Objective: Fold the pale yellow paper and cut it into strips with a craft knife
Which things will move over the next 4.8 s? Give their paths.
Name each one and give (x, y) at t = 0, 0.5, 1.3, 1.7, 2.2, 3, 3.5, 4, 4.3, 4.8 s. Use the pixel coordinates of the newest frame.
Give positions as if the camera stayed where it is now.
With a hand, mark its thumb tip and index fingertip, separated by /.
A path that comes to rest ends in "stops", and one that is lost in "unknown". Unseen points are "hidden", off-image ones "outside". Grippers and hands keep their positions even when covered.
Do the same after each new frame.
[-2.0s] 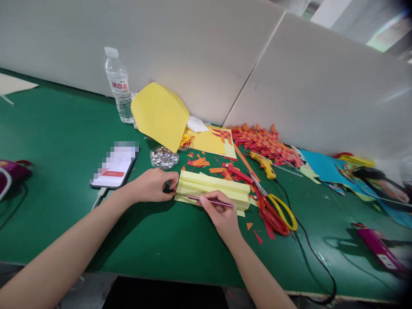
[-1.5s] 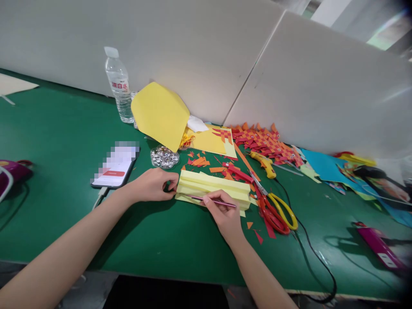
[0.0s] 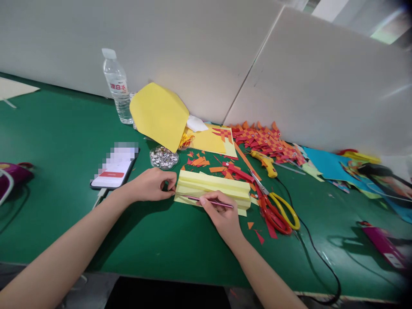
pink craft knife: (210, 202) (210, 202) (222, 215) (234, 236) (281, 228) (291, 223) (284, 223) (283, 221) (283, 220) (294, 228)
pale yellow paper strip: hidden hidden (204, 205) (212, 217) (208, 218) (215, 216) (216, 218) (216, 220) (217, 223) (215, 224)
left hand: (171, 192)/(167, 190) (169, 192)/(167, 189) (173, 193)/(169, 189) (177, 192)/(170, 188) (181, 193)/(166, 189) (201, 225)/(214, 222) (200, 224)/(214, 223) (200, 223)/(214, 226) (198, 221)/(213, 226) (189, 195)/(179, 193)
right hand: (202, 199)/(201, 203) (201, 199)/(201, 203) (215, 212)/(213, 216) (228, 233)/(227, 238) (270, 223)/(269, 225) (281, 217)/(279, 220) (274, 217)/(272, 219) (274, 213)/(272, 216) (274, 213)/(273, 215) (283, 219)/(281, 222)

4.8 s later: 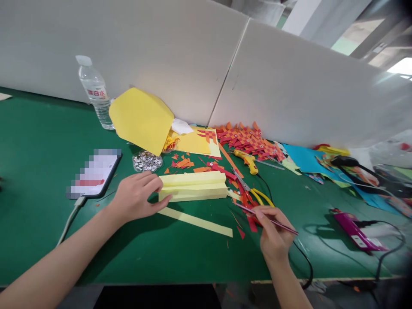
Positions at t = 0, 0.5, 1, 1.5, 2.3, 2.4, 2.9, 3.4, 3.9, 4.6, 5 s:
pleated pale yellow paper: (192, 186) (189, 173) (157, 145) (177, 148) (197, 194) (197, 195) (201, 191) (207, 189) (201, 194) (200, 193) (203, 195)
pink craft knife: (267, 219) (224, 236) (227, 184) (190, 174) (217, 209) (217, 209) (218, 207) (229, 204) (219, 209) (216, 208) (222, 204)
pale yellow paper strip: (195, 221) (190, 219) (209, 182) (221, 171) stops
left hand: (170, 196)/(160, 195) (168, 182)/(170, 171) (163, 169)/(166, 163) (176, 191)/(179, 175) (174, 187)/(159, 183) (175, 193)/(161, 183) (175, 192)/(164, 188) (177, 188)/(172, 187) (180, 205)/(183, 201) (178, 199)/(174, 203) (178, 203)/(177, 205)
right hand: (258, 212)/(257, 214) (216, 237)/(207, 220) (214, 194)/(214, 192) (169, 186)/(172, 184) (217, 218)/(210, 224) (217, 219)/(209, 223) (217, 215)/(211, 217) (223, 213)/(216, 218) (216, 217)/(208, 221) (219, 220)/(213, 224) (222, 213)/(216, 217)

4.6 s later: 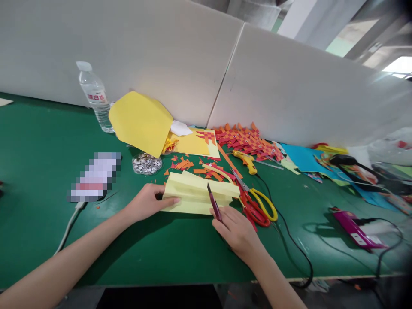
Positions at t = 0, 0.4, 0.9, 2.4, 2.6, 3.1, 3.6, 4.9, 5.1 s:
pink craft knife: (216, 209) (221, 204) (226, 202) (237, 195) (249, 194) (248, 222) (223, 206) (248, 198) (253, 198)
left hand: (178, 200)/(175, 204) (178, 204)/(177, 206) (177, 207)/(173, 206) (177, 203)/(176, 198) (177, 202)/(175, 200) (177, 206)/(176, 199) stops
right hand: (219, 220)/(213, 224) (221, 213)/(216, 217) (225, 210)/(219, 214) (223, 202)/(229, 205) (234, 202)/(240, 205) (243, 214)/(233, 218) (222, 198)/(222, 207) (248, 192)/(250, 196) (254, 192)/(256, 196)

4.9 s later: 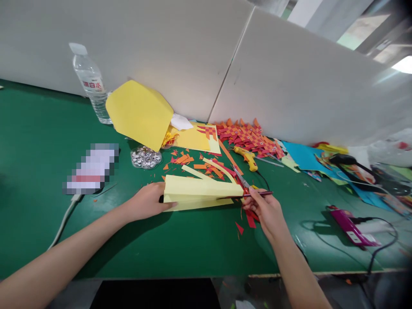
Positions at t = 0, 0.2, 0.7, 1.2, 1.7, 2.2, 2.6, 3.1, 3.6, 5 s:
pink craft knife: (248, 195) (253, 195) (274, 198) (220, 206) (213, 200) (242, 200) (212, 199) (240, 198) (260, 197) (217, 203)
right hand: (249, 188)/(250, 193) (255, 189)/(256, 193) (275, 191)/(277, 196) (221, 198)/(223, 207) (212, 193)/(215, 202) (238, 193)/(241, 201) (210, 192)/(213, 201) (240, 192)/(243, 199) (256, 191)/(261, 198) (216, 196)/(217, 205)

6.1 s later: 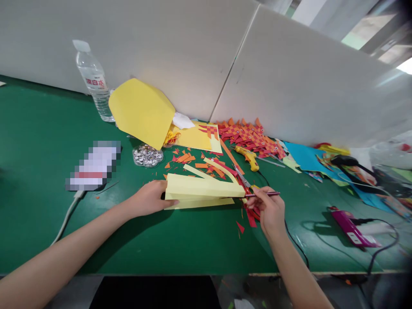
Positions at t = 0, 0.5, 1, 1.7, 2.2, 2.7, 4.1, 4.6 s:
pink craft knife: (259, 195) (266, 195) (268, 196) (300, 200) (247, 172) (265, 182) (218, 202) (226, 199)
right hand: (252, 188)/(256, 194) (261, 189)/(266, 195) (264, 189)/(268, 194) (287, 203)/(284, 200) (230, 185)/(242, 185) (245, 188)/(253, 192) (210, 196)/(211, 203) (219, 194)/(220, 200)

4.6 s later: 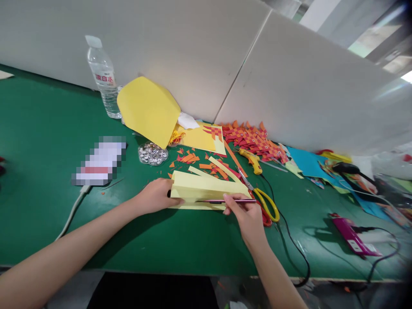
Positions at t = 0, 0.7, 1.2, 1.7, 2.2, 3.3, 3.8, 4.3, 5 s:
pink craft knife: (230, 201) (252, 201) (264, 202) (282, 204) (250, 204) (221, 200) (214, 198) (242, 198) (213, 198)
left hand: (181, 200)/(179, 196) (182, 201)/(176, 198) (182, 201)/(177, 198) (181, 201)/(177, 197) (182, 201)/(177, 198) (175, 202)/(176, 202) (174, 202)/(176, 202) (175, 201)/(170, 202) (174, 202)/(175, 202)
right hand: (224, 196)/(225, 201) (246, 196)/(246, 201) (257, 196)/(257, 201) (272, 198)/(273, 204) (241, 197)/(242, 203) (213, 195)/(214, 201) (207, 192)/(207, 198) (236, 193)/(236, 197) (206, 193)/(206, 198)

